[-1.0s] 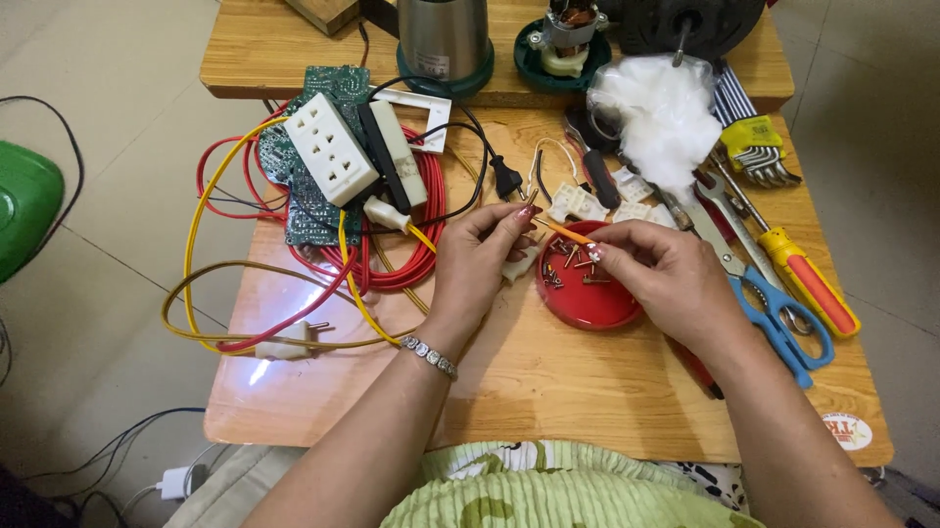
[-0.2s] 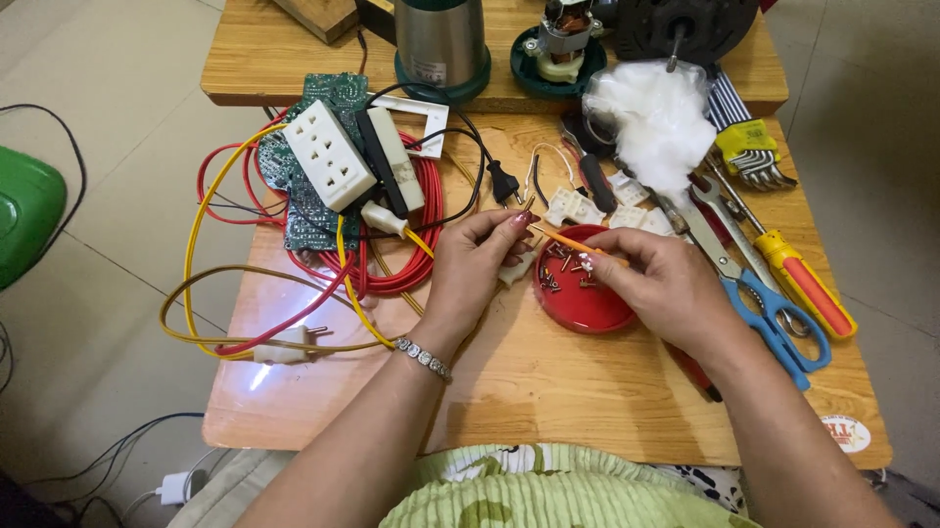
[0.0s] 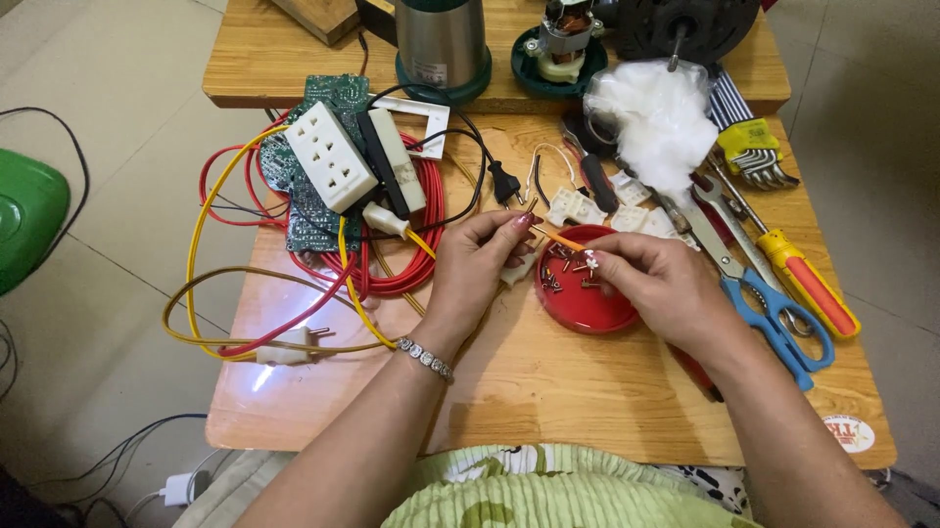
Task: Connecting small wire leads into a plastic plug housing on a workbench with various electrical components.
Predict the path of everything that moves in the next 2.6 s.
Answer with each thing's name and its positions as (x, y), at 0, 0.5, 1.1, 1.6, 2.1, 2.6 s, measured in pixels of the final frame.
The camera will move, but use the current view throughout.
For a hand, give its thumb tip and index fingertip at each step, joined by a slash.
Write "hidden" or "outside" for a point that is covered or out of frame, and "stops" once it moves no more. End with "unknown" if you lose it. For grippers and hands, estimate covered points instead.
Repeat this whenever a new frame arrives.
right hand: (599, 254)/(585, 253) (583, 263)/(583, 248) (588, 251)/(569, 267) (584, 254)/(568, 249) (586, 249)/(566, 257) (576, 260)/(563, 247)

